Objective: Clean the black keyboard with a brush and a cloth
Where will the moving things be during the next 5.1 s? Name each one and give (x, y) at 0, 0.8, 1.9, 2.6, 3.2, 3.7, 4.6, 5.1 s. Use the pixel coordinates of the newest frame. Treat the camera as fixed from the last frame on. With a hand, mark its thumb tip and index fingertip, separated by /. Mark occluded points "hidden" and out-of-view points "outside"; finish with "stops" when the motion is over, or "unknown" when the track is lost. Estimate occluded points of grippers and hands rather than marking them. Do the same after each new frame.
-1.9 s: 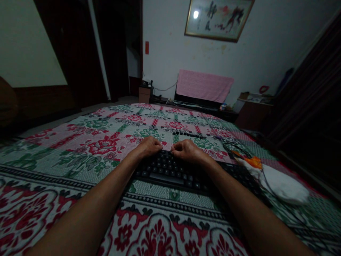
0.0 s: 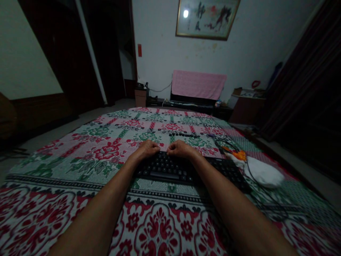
left hand: (160, 149)/(157, 154) (166, 154)/(164, 154) (146, 148)/(148, 147) (147, 149)/(148, 148) (146, 148)/(147, 147) (149, 150)/(152, 150) stops
right hand: (170, 154)/(169, 156) (169, 154)/(167, 153) (181, 149)/(177, 144) (182, 148)/(179, 150) (183, 149)/(179, 149) (176, 152)/(174, 149) (175, 155)/(171, 155) (175, 154)/(172, 156)

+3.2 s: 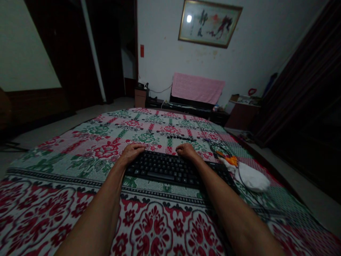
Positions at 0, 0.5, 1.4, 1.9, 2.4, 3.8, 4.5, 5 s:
right hand: (179, 152)/(175, 151) (173, 154)/(170, 152) (172, 157)/(167, 157) (171, 157)/(169, 158) (171, 157)/(169, 158) (173, 157)/(170, 158) (171, 156)/(172, 159) (169, 156)/(172, 158)

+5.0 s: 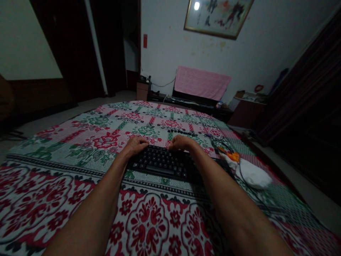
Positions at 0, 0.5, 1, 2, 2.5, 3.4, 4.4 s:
right hand: (169, 149)/(172, 151) (168, 147)/(170, 151) (167, 150)/(165, 151) (167, 150)/(167, 151) stops

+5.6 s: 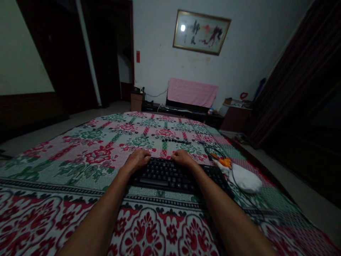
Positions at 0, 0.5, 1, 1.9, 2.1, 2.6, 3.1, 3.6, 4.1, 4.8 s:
small black keycap: (163, 139) (163, 139) (165, 144) (169, 153) (169, 153) (165, 159) (165, 159) hidden hidden hidden
right hand: (173, 156)/(174, 161) (167, 145)/(165, 141) unknown

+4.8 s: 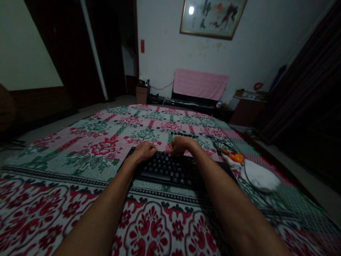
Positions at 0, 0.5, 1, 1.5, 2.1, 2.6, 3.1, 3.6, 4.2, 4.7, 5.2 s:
left hand: (155, 149)/(153, 156) (155, 150)/(153, 156) (156, 150)/(152, 156) (156, 150)/(154, 155) (156, 150)/(153, 156) (156, 149)/(154, 155) (156, 149)/(154, 155) (156, 150)/(154, 155) (165, 153)/(167, 153) stops

